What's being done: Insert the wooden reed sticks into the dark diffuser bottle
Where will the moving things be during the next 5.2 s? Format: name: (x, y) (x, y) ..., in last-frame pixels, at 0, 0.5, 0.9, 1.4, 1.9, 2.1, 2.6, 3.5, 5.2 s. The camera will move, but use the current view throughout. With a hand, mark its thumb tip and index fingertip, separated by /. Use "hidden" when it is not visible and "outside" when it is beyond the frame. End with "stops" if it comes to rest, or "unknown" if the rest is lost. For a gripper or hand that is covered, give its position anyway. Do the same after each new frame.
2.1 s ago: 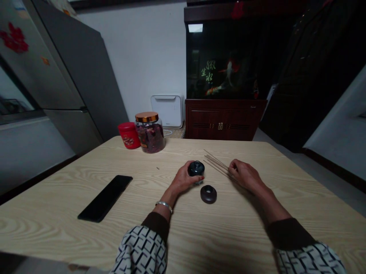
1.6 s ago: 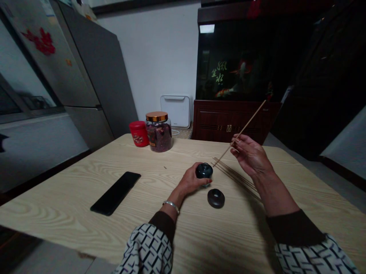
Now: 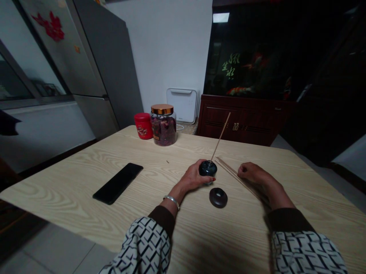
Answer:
wooden reed stick: hidden (240, 175) (260, 128) (232, 134) (226, 140) (226, 140) (226, 140) (226, 140) hidden
wooden reed stick: hidden hidden hidden hidden hidden hidden (238, 177) (255, 131) hidden
right hand: (240, 175)/(241, 175) (240, 175)/(241, 176) (252, 135)/(255, 136) (223, 144)/(226, 146) (237, 169)/(239, 170) (238, 178)/(238, 176) (239, 175)/(239, 176) (250, 135)/(255, 131) (237, 167)/(240, 170)

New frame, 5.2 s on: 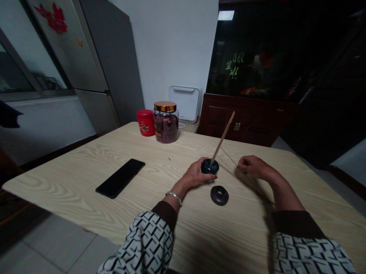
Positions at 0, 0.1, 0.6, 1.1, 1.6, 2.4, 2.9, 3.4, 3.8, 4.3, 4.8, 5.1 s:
wooden reed stick: (239, 167) (245, 156) (255, 127) hidden hidden hidden hidden hidden hidden hidden hidden hidden
wooden reed stick: hidden hidden hidden hidden (236, 177) (263, 130) (230, 137) hidden hidden hidden hidden hidden
wooden reed stick: hidden hidden hidden hidden hidden (242, 185) (242, 185) (237, 179) (236, 174) (259, 128) (227, 137) hidden
right hand: (239, 166)/(241, 169) (243, 154)/(244, 156) (243, 135)/(247, 136) (222, 158)/(225, 161) (235, 176)/(234, 177) (258, 132)/(261, 130) (223, 146)/(223, 145) (238, 178)/(237, 177) (237, 174)/(238, 175) (251, 134)/(255, 132) (219, 148)/(221, 148) (213, 160)/(217, 155)

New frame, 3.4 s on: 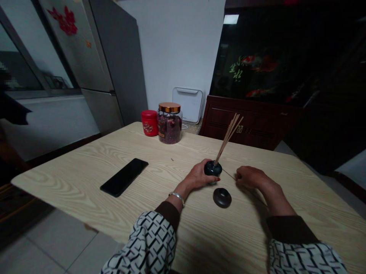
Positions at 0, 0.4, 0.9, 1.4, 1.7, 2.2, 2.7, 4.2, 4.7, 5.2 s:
dark glass diffuser bottle: (213, 171) (213, 171) (213, 171) (213, 172) (213, 172) (215, 164) (216, 155) (216, 155) (215, 159) (214, 170)
wooden reed stick: (240, 182) (239, 177) (265, 132) (233, 140) hidden hidden hidden hidden hidden hidden
bunch of wooden reed sticks: hidden hidden hidden hidden (226, 129) (226, 129) (226, 129) (226, 129) (226, 129) (276, 117)
left hand: (220, 180)/(215, 163) (220, 181)/(215, 163) (220, 181)/(216, 164) (220, 180)/(215, 163) (219, 180)/(214, 163) (214, 177)/(206, 155) (209, 170)/(209, 162) (213, 153)/(211, 139) (214, 170)/(206, 151) (222, 179)/(215, 162)
right hand: (241, 181)/(240, 180) (240, 177)/(241, 178) (256, 137)/(261, 135) (223, 150)/(226, 150) (216, 162)/(221, 158) (213, 164)/(216, 157) (224, 166)/(225, 165) (247, 150)/(241, 142) (212, 158)/(215, 150) (253, 127)/(245, 136)

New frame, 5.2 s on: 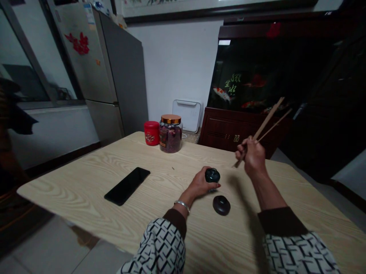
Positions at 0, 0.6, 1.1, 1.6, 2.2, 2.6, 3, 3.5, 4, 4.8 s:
dark glass diffuser bottle: (212, 178) (212, 179) (211, 178) (211, 178) (211, 178) (212, 177) (211, 177) (211, 177) (211, 178) (225, 190)
round dark bottle lid: (221, 205) (221, 205) (227, 163) (215, 166) (214, 167) (213, 168) (213, 168) (213, 167) (213, 168) (227, 174)
bunch of wooden reed sticks: (260, 132) (247, 189) stops
left hand: (220, 187)/(213, 171) (219, 187)/(212, 170) (218, 187)/(211, 171) (218, 187)/(210, 171) (217, 187)/(211, 172) (217, 187)/(211, 172) (218, 187)/(211, 172) (218, 187)/(211, 172) (217, 190)/(209, 171) (195, 120)/(201, 158)
right hand: (245, 139)/(239, 147) (233, 192)/(233, 187) (226, 167)/(228, 155) (214, 169)/(218, 165) (212, 171)/(209, 162) (215, 156)/(215, 147) (220, 162)/(219, 155) (213, 172)/(213, 161) (215, 175)/(218, 166) (301, 124)/(282, 164)

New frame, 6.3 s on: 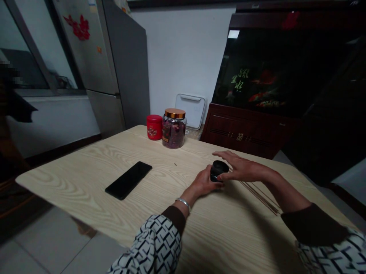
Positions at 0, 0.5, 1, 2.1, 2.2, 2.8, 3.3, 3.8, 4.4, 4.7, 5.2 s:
round dark bottle lid: (220, 167) (219, 166) (220, 166) (231, 204) (227, 209) (222, 209) stops
wooden reed stick: hidden hidden hidden hidden hidden (253, 183) (261, 142) (241, 146) (239, 151) stops
wooden reed stick: hidden hidden hidden hidden hidden hidden hidden hidden hidden (245, 185) (265, 150)
right hand: (219, 176)/(212, 157) (216, 173)/(216, 161) (218, 174)/(210, 159) (230, 209)/(236, 198) (226, 217)/(232, 205) (259, 185)/(257, 187) (252, 152)/(252, 154) (229, 159)/(231, 160) (246, 181)/(247, 182) (245, 184)/(246, 185) (261, 156)/(262, 157)

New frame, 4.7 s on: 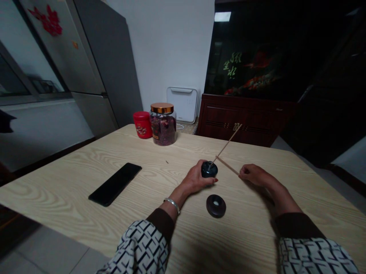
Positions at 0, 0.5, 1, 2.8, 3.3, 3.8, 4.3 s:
wooden reed stick: (241, 177) (260, 139) (249, 130) (229, 140) stops
wooden reed stick: hidden hidden hidden (261, 138) (252, 130) (231, 140) (231, 140)
right hand: (241, 175)/(242, 177) (254, 146)/(256, 147) (231, 144)/(235, 144) (257, 143)/(258, 144) (235, 143)/(239, 144) (235, 166)/(236, 167) (239, 175)/(239, 176)

